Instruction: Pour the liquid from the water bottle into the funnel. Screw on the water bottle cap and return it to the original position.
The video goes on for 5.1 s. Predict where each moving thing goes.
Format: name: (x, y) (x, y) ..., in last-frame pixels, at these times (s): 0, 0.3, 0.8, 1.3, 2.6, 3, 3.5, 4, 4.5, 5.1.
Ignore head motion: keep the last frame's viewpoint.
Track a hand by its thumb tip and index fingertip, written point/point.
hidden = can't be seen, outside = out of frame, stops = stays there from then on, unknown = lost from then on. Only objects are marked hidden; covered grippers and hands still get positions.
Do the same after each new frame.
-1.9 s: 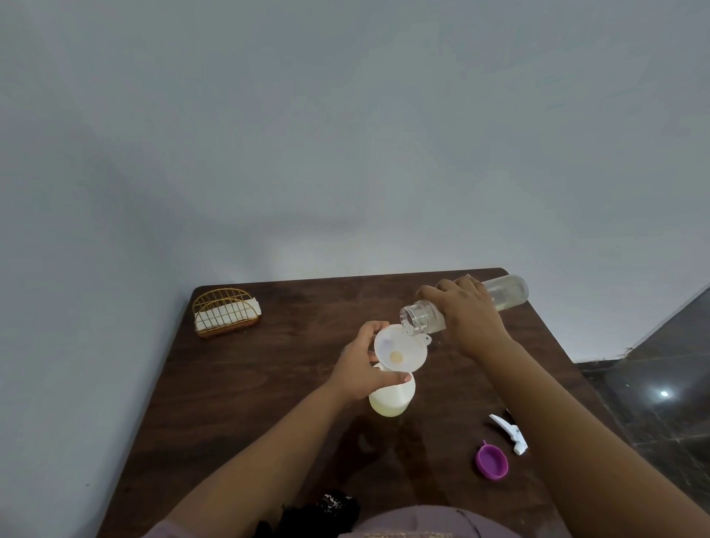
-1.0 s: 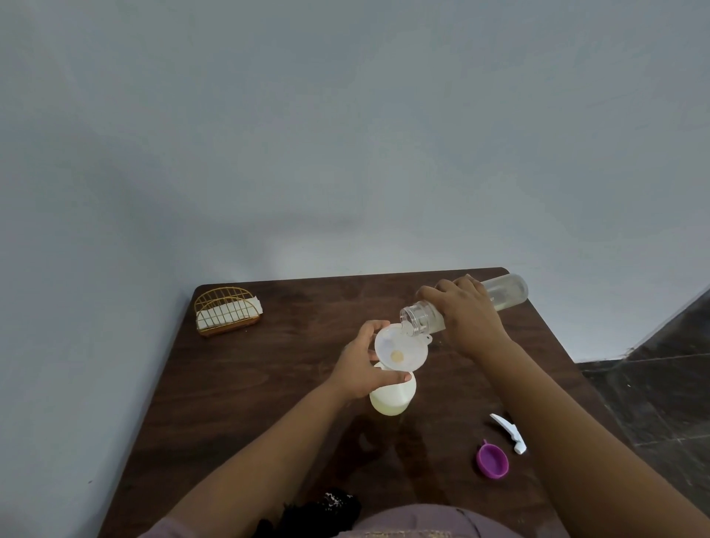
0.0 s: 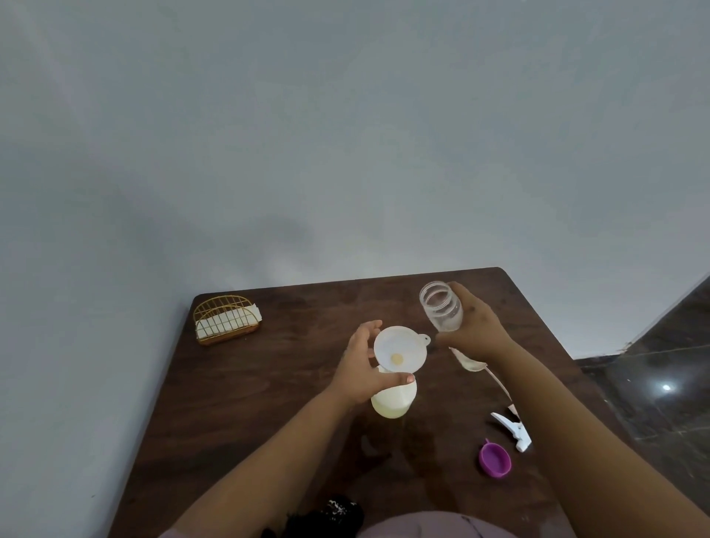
clear water bottle: (446, 314) (466, 346) (448, 414) (387, 480) (328, 469) (330, 473) stops
purple bottle cap: (495, 460) (495, 460) (495, 469) (494, 477) (318, 449) (321, 453) (325, 459) (328, 466) (319, 457) (319, 465)
left hand: (413, 374)/(382, 321) (414, 363)/(377, 318) (469, 419)/(444, 378) (407, 472)/(389, 440) (327, 459)/(329, 435) (338, 459)/(334, 431) (336, 449)/(334, 432) (356, 472)/(345, 444) (344, 459)/(336, 441) (339, 465)/(328, 431)
right hand: (437, 340)/(435, 301) (448, 349)/(459, 314) (425, 412)/(438, 377) (491, 475)/(484, 445) (304, 459)/(296, 437) (300, 457)/(301, 433) (300, 436)/(311, 402) (308, 445)/(352, 466) (302, 451)/(310, 420) (303, 445)/(312, 427)

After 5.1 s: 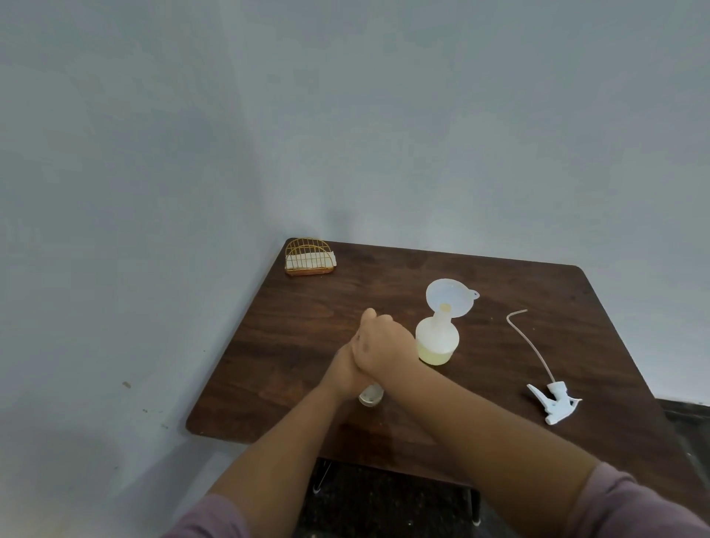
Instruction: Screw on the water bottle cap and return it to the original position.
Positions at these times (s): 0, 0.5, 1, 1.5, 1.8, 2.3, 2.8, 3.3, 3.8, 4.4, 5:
left hand: (380, 365)/(376, 342) (385, 373)/(376, 354) (379, 367)/(375, 349) (383, 379)/(378, 352) (378, 362)/(376, 346) (386, 362)/(382, 341) (384, 364)/(383, 354) (385, 371)/(382, 357) (387, 368)/(385, 352) stops
right hand: (358, 334)/(366, 326) (356, 346)/(360, 333) (351, 339)/(359, 336) (361, 351)/(360, 332) (354, 337)/(366, 322) (365, 344)/(370, 327) (359, 343)/(362, 331) (360, 351)/(367, 340) (353, 345)/(365, 335) (360, 335)/(374, 333) (356, 339)/(366, 330)

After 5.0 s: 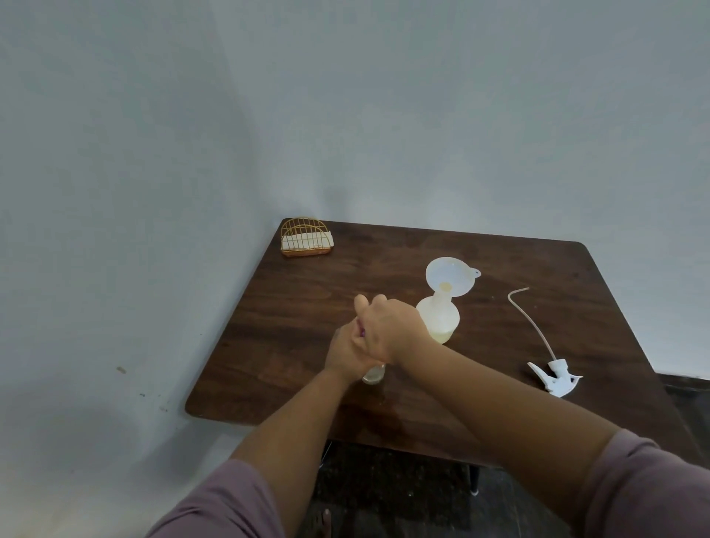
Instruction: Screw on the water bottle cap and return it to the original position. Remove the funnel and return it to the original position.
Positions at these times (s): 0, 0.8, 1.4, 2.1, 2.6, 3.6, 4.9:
clear water bottle: (372, 353) (373, 355) (363, 337) (355, 219) (359, 209) (354, 198) (367, 208)
purple bottle cap: (364, 326) (365, 325) (352, 297) (356, 183) (361, 181) (354, 173) (365, 178)
left hand: (386, 347)/(378, 332) (381, 343)/(373, 324) (369, 359)/(362, 342) (362, 228)/(354, 208) (365, 203)/(355, 192) (365, 199)/(347, 190) (454, 300)/(442, 290)
right hand: (353, 322)/(363, 313) (351, 329)/(358, 305) (358, 324)/(349, 286) (351, 197)/(360, 175) (363, 194)/(360, 174) (370, 209)/(386, 181) (467, 265)/(465, 269)

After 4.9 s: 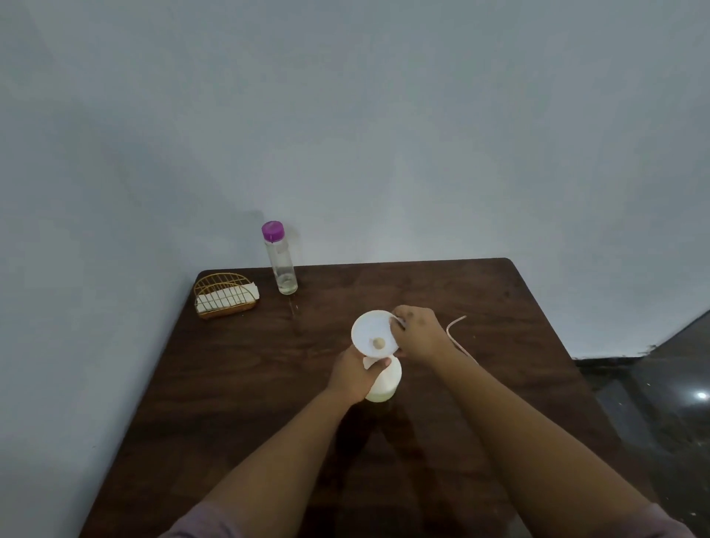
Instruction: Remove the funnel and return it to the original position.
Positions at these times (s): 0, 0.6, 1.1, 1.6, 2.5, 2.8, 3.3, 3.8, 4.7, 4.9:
white plastic funnel: (376, 335) (383, 324) (385, 327) (390, 312) (388, 321) (387, 322) (386, 313) (384, 295) (348, 271) (344, 272)
left hand: (388, 356)/(376, 343) (389, 359)/(381, 343) (387, 359)/(381, 343) (386, 358)/(384, 341) (389, 358)/(381, 339) (389, 358)/(380, 338) (391, 358)/(383, 337) (355, 286)/(367, 286) (351, 273)/(339, 263) (343, 276)/(337, 260)
right hand: (396, 318)/(395, 320) (401, 309)/(401, 305) (401, 310)/(400, 312) (408, 305)/(406, 305) (404, 310)/(402, 307) (405, 311)/(405, 308) (407, 305)/(401, 307) (406, 275)/(401, 290) (364, 269)/(360, 265) (358, 274)/(353, 265)

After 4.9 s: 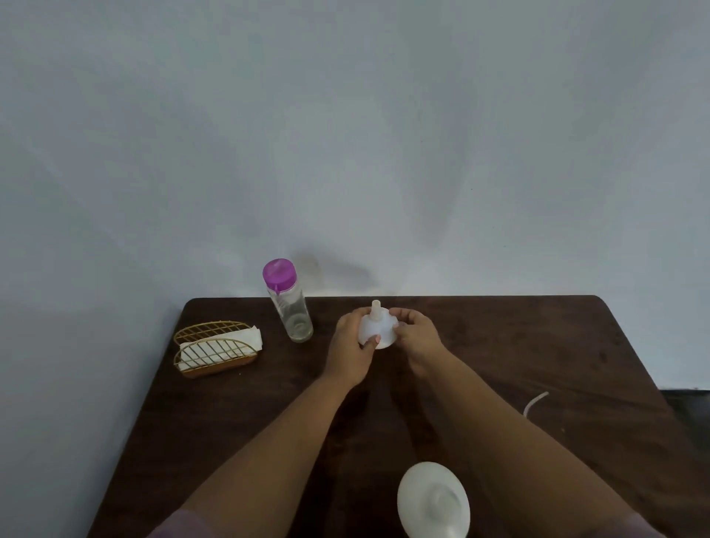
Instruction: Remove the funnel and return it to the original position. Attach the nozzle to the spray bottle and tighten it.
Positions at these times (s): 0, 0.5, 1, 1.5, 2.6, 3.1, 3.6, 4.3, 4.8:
left hand: (376, 335)/(367, 309) (369, 349)/(364, 315) (378, 381)/(358, 346) (394, 501)/(385, 469) outside/(354, 530) outside/(364, 532) outside/(386, 482) (454, 530)/(454, 467) (458, 528)/(455, 484)
right hand: (397, 332)/(390, 316) (374, 341)/(381, 315) (389, 355)/(397, 323) (492, 516)/(496, 475) outside outside outside outside outside

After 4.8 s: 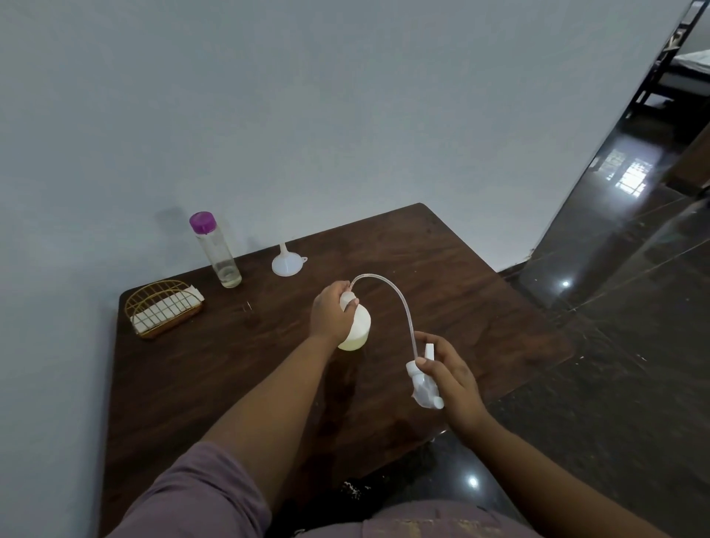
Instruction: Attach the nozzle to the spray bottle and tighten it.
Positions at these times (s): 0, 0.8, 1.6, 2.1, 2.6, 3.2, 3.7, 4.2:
white spray nozzle with tube: (425, 383) (401, 340) (338, 296) (341, 277) (331, 287) (339, 280) stops
left hand: (354, 299)/(349, 285) (354, 301)/(351, 288) (346, 303)/(340, 301) (355, 307)/(351, 297) (351, 313)/(347, 303) (354, 312)/(347, 304) (353, 310)/(347, 308) (351, 310)/(347, 299)
right hand: (421, 359)/(410, 341) (381, 325)/(389, 312) (340, 291)/(320, 274) (340, 289)/(339, 275) (338, 300)/(337, 289) (342, 300)/(352, 294) (344, 302)/(336, 282) (343, 305)/(343, 291)

